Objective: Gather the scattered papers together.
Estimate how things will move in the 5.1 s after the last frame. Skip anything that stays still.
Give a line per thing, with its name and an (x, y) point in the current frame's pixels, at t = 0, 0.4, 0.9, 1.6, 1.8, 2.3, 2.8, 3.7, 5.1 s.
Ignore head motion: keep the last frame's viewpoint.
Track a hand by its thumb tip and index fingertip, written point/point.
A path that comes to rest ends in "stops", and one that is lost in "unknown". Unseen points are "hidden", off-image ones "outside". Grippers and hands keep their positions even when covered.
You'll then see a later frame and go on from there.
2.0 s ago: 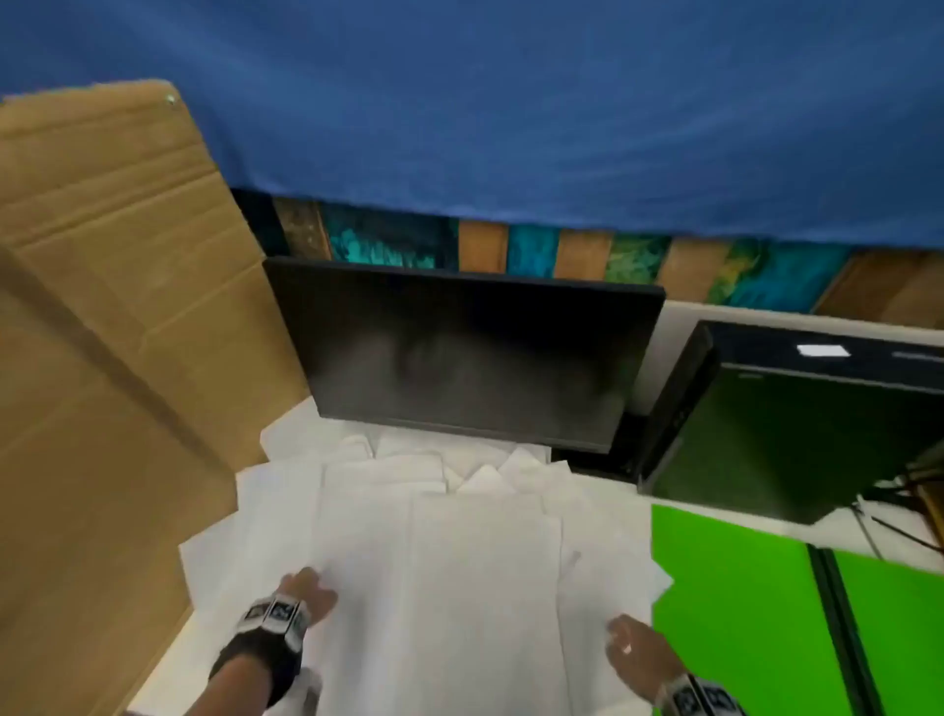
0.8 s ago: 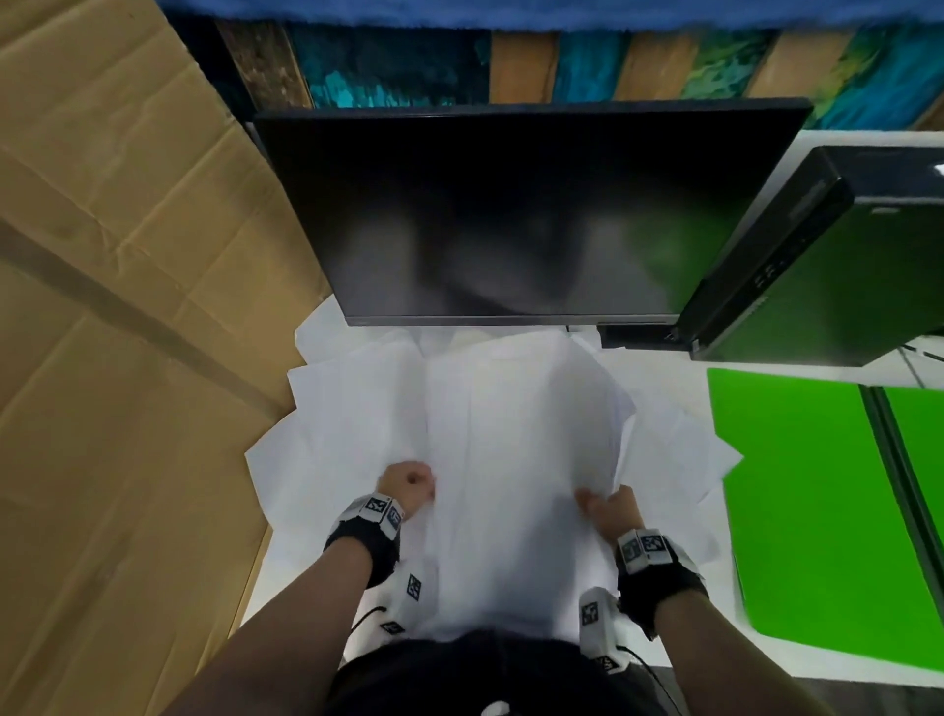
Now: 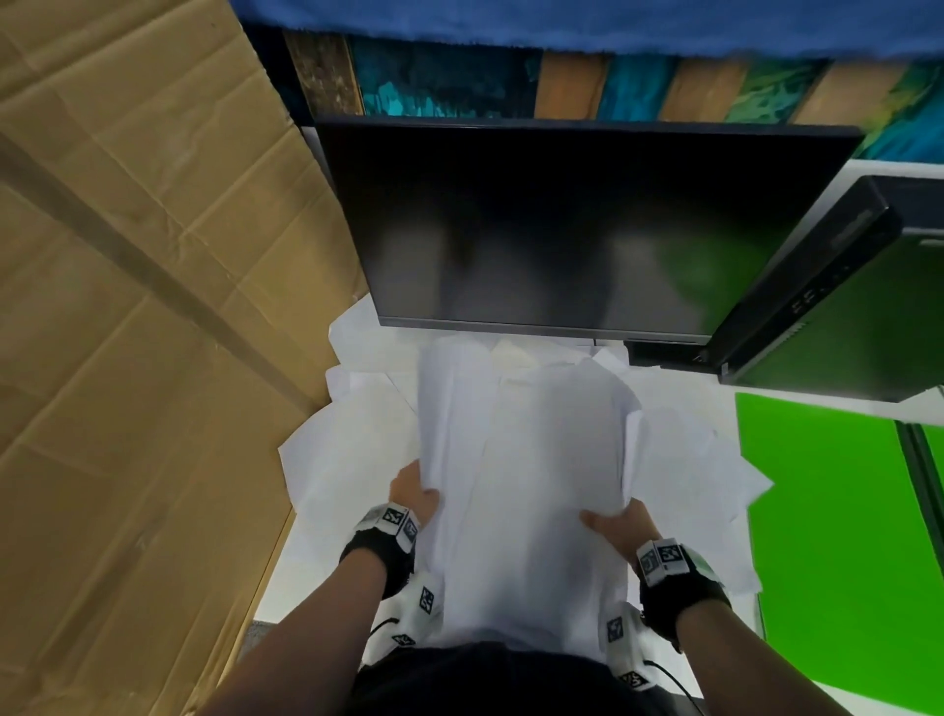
white paper sheets: (519, 495) (509, 498) (502, 504) (515, 503) (528, 504) (529, 504) (498, 503) (518, 506) (533, 505)
left hand: (429, 492)/(428, 474) (416, 508)/(413, 501) (431, 501)/(407, 495) (416, 502)/(410, 507) (414, 504)/(403, 503) (461, 482)/(444, 480) (358, 488)/(348, 481) (408, 468)/(411, 494) (391, 487)/(353, 477)
right hand: (583, 518)/(602, 515) (583, 513)/(607, 517) (657, 548)/(741, 561) (631, 513)/(645, 517) (688, 523)/(692, 536) (607, 470)/(607, 501) (633, 530)/(633, 529) (620, 518)/(657, 509) (664, 517)/(703, 522)

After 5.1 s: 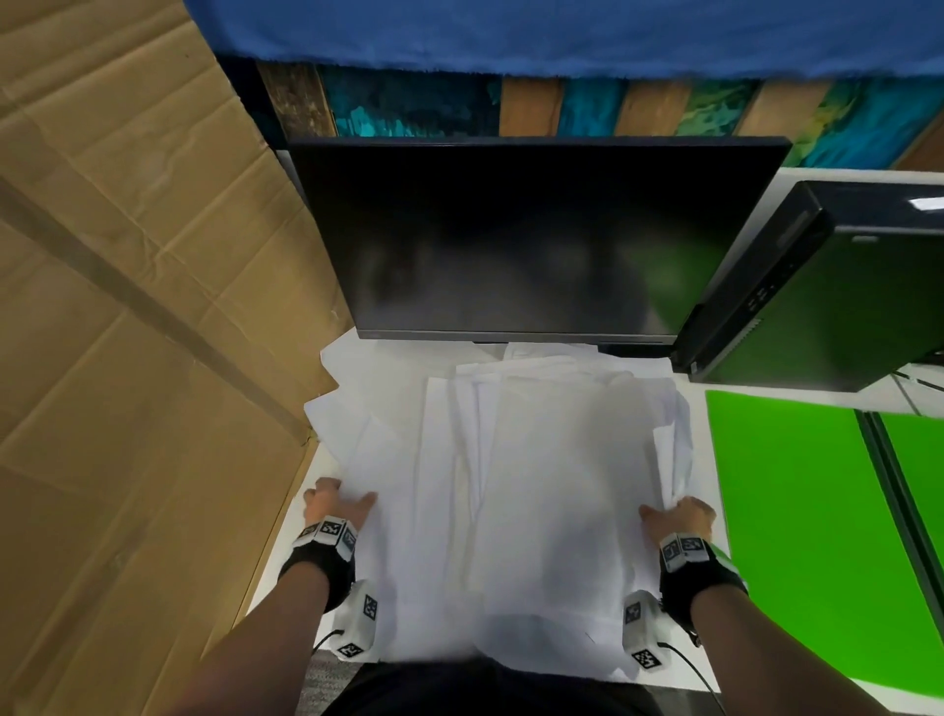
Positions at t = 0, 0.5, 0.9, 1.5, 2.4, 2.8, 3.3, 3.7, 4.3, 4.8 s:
white paper sheets: (516, 509) (525, 508) (514, 513) (499, 514) (521, 436) (516, 510) (524, 507) (517, 509) (540, 505) (518, 496)
left hand: (375, 498)/(337, 491) (414, 476)/(378, 482) (384, 491)/(366, 485) (355, 465)/(357, 458) (440, 402)/(424, 374) (443, 497)/(409, 478) (382, 453)/(329, 461) (405, 472)/(365, 446) (409, 476)/(358, 442) (413, 452)/(393, 446)
right hand: (643, 513)/(680, 516) (645, 511)/(684, 514) (646, 523)/(680, 526) (631, 532)/(649, 529) (647, 525)/(657, 526) (628, 477)/(618, 502) (651, 519)/(657, 516) (620, 507)/(644, 508) (657, 527)/(671, 532) (633, 494)/(643, 493)

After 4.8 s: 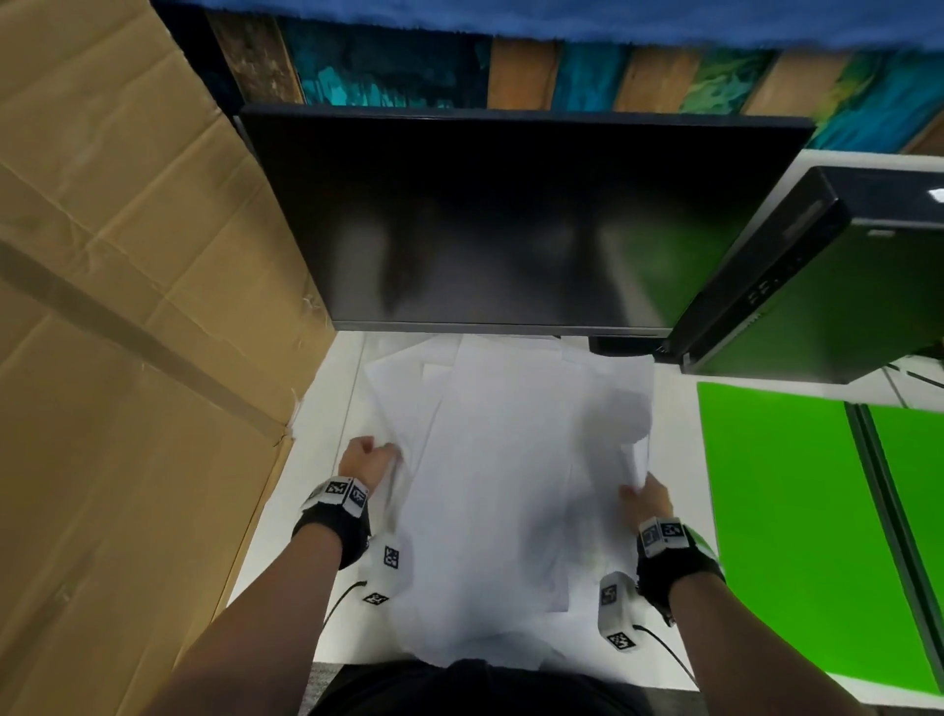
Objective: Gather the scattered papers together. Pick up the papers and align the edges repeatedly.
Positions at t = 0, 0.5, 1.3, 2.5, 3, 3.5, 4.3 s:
left hand: (394, 451)/(373, 443) (384, 482)/(378, 474) (375, 491)/(384, 494) (424, 479)/(403, 470) (419, 508)/(372, 492) (429, 496)/(402, 468) (423, 508)/(410, 485)
right hand: (623, 493)/(633, 490) (613, 518)/(632, 522) (646, 488)/(657, 502) (601, 468)/(650, 493) (585, 516)/(592, 508) (581, 530)/(587, 495) (580, 554)/(588, 534)

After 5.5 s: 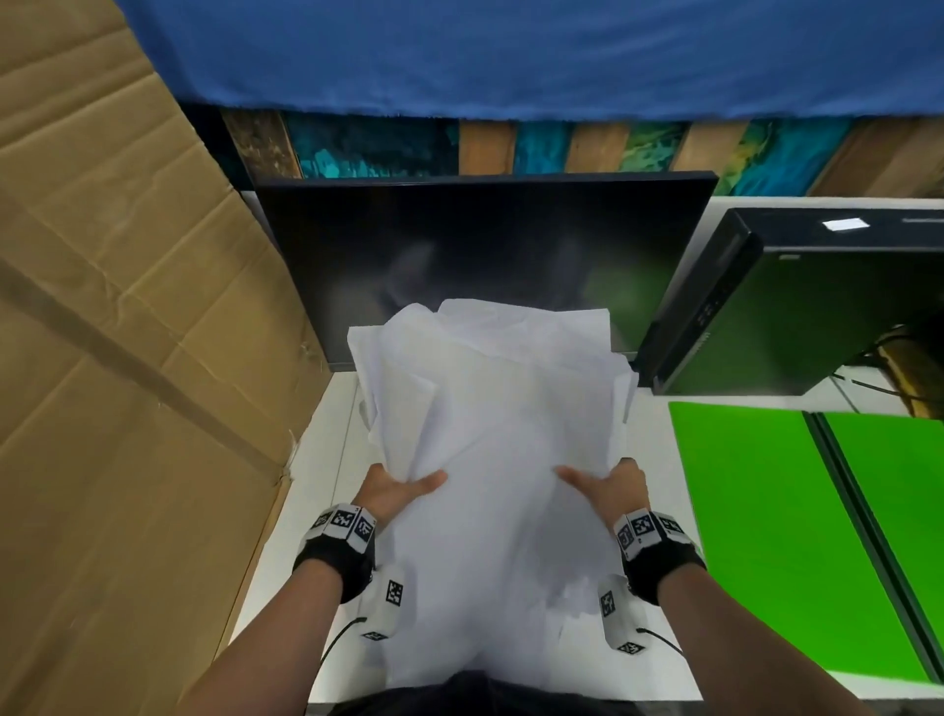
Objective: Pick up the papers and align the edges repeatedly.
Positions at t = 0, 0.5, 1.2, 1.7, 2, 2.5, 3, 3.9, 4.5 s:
white paper sheets: (494, 472) (504, 410) (524, 336) (545, 367) (552, 330) (548, 524) (549, 549) (558, 537) (547, 453)
left hand: (451, 475)/(410, 470) (420, 425)/(415, 423) (462, 374)/(436, 391) (483, 373)/(441, 390) (469, 366)/(450, 370) (474, 510)/(451, 513) (472, 530)/(431, 551) (483, 533)/(455, 531) (476, 478)/(465, 470)
right hand: (559, 466)/(604, 474) (559, 461)/(578, 451) (584, 365)/(619, 353) (601, 390)/(599, 392) (647, 361)/(654, 345) (628, 464)/(643, 424) (617, 462)/(605, 446) (635, 497)/(669, 498) (650, 472)/(617, 440)

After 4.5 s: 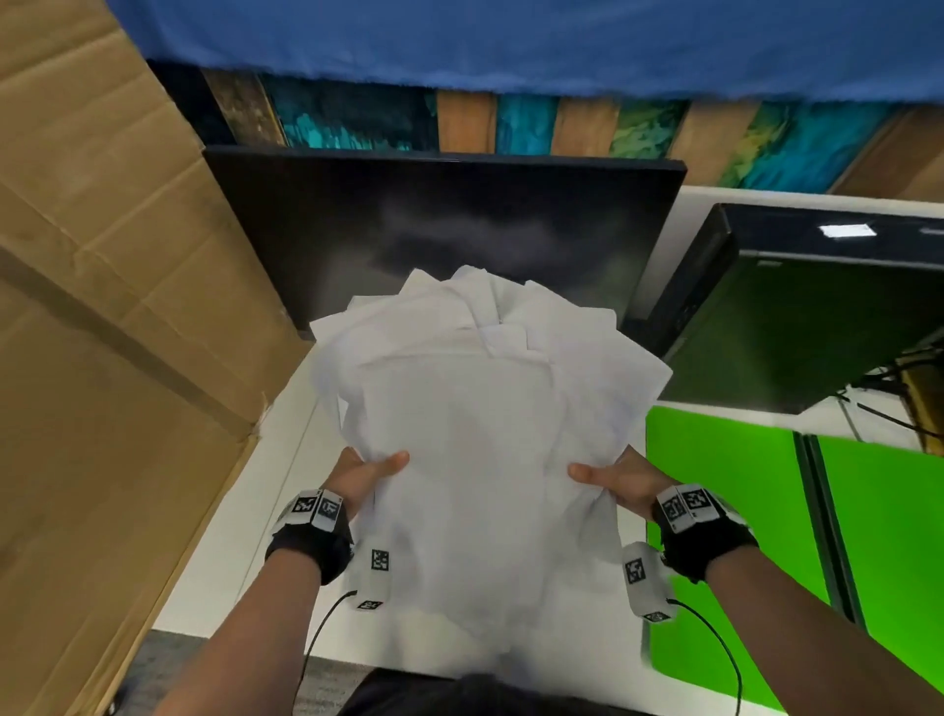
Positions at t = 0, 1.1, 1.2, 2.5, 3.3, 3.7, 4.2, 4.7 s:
white paper sheets: (484, 443) (477, 350) (473, 351) (470, 309) (481, 336) (486, 364) (479, 324) (479, 335)
left hand: (412, 459)/(404, 449) (423, 381)/(389, 377) (415, 367)/(385, 374) (418, 319)/(399, 309) (327, 270)/(320, 279) (385, 310)/(388, 292) (435, 348)/(416, 303) (416, 291)/(389, 278)
right hand: (570, 477)/(562, 439) (543, 394)/(557, 381) (536, 390)/(558, 380) (546, 316)/(563, 306) (545, 371)/(558, 333) (549, 358)/(558, 344) (583, 303)/(582, 292) (543, 361)/(555, 319)

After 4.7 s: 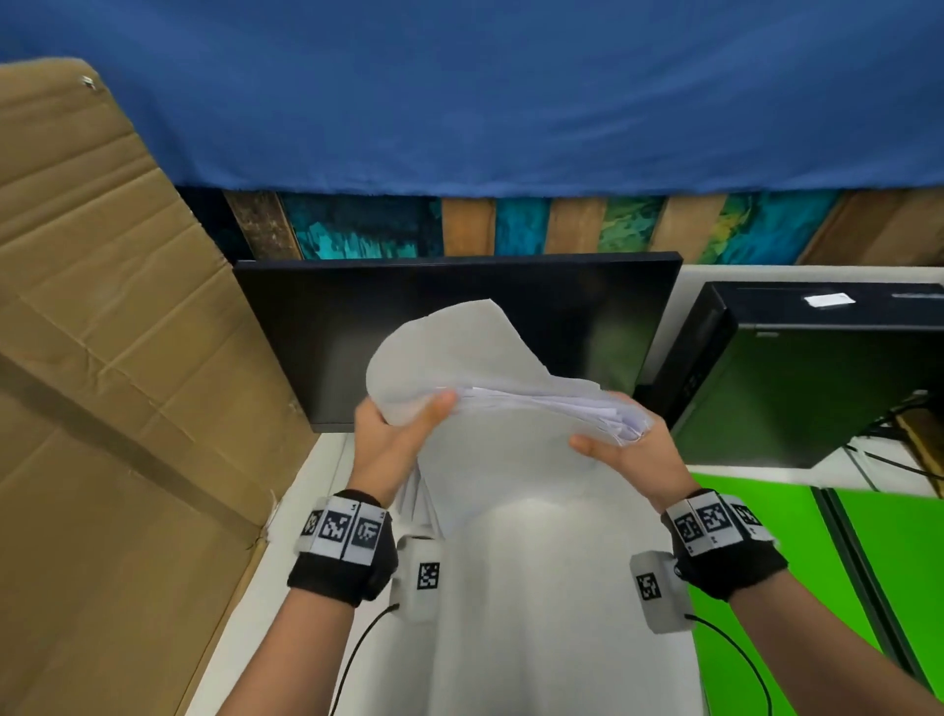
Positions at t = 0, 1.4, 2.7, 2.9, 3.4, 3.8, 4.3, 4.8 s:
white paper sheets: (509, 425) (506, 447) (507, 456) (517, 433) (522, 444) (521, 444) (534, 445) (533, 446)
left hand: (450, 389)/(418, 377) (453, 439)/(439, 413) (441, 465)/(440, 437) (456, 430)/(442, 398) (456, 461)/(454, 422) (470, 448)/(460, 422) (479, 441)/(470, 412) (479, 435)/(470, 412)
right hand: (572, 444)/(578, 401) (589, 442)/(580, 417) (570, 427)/(576, 400) (583, 386)/(577, 382) (583, 400)/(586, 405) (573, 436)/(579, 401) (629, 418)/(657, 419) (627, 390)/(642, 365)

